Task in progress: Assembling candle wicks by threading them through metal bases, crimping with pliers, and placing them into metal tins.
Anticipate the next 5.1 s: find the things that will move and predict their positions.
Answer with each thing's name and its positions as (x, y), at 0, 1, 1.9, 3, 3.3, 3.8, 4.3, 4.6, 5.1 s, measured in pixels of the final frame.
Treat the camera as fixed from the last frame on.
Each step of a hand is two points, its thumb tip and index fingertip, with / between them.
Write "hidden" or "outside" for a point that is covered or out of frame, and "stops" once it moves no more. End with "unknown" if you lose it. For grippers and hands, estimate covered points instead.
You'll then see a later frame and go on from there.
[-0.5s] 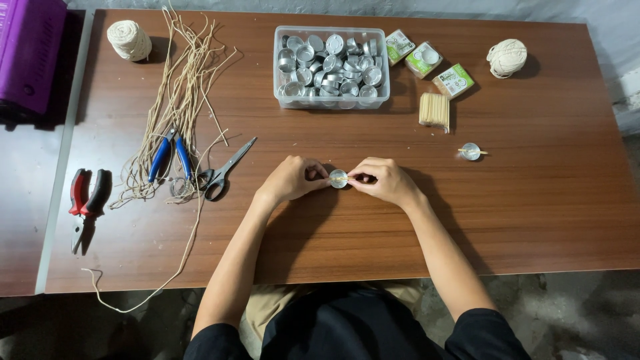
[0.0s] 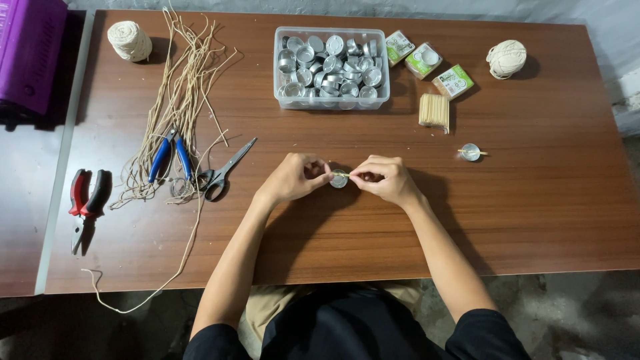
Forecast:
small round metal tin: (338, 180) (338, 180) (338, 180) (338, 180) (338, 180) (340, 179) (362, 175) (406, 179) (476, 181)
thin wooden stick with wick: (341, 174) (346, 164) (340, 176) (341, 178) (342, 178) (341, 178) (362, 174) (408, 177) (477, 180)
left hand: (333, 180)/(327, 174) (341, 167)/(341, 160) (326, 183)/(325, 177) (326, 185)/(324, 176) (327, 187)/(325, 176) (325, 190)/(325, 172) (324, 186)/(325, 172) (326, 182)/(324, 173) (329, 180)/(327, 174)
right hand: (352, 177)/(352, 178) (355, 171)/(354, 169) (352, 180)/(350, 175) (353, 181)/(350, 176) (352, 186)/(351, 174) (338, 190)/(341, 170) (361, 186)/(363, 167) (404, 189)/(409, 170) (468, 192)/(478, 174)

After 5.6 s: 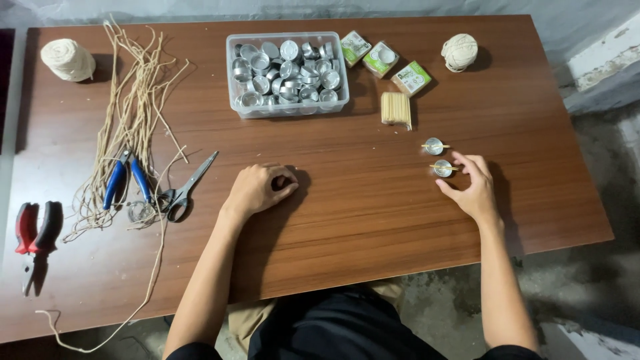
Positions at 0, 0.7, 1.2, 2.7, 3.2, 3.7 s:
small round metal tin: hidden hidden hidden (301, 47) (272, 59) (276, 78)
left hand: (295, 189)/(292, 182) (279, 166)/(276, 161) (280, 162)/(273, 170) (281, 164)/(281, 163) (266, 150)/(264, 148) (259, 147)/(255, 138)
right hand: (440, 182)/(454, 154) (357, 117)/(361, 97) (310, 55)/(281, 36) (296, 59)/(288, 41) (261, 62)/(272, 60) (291, 73)/(297, 87)

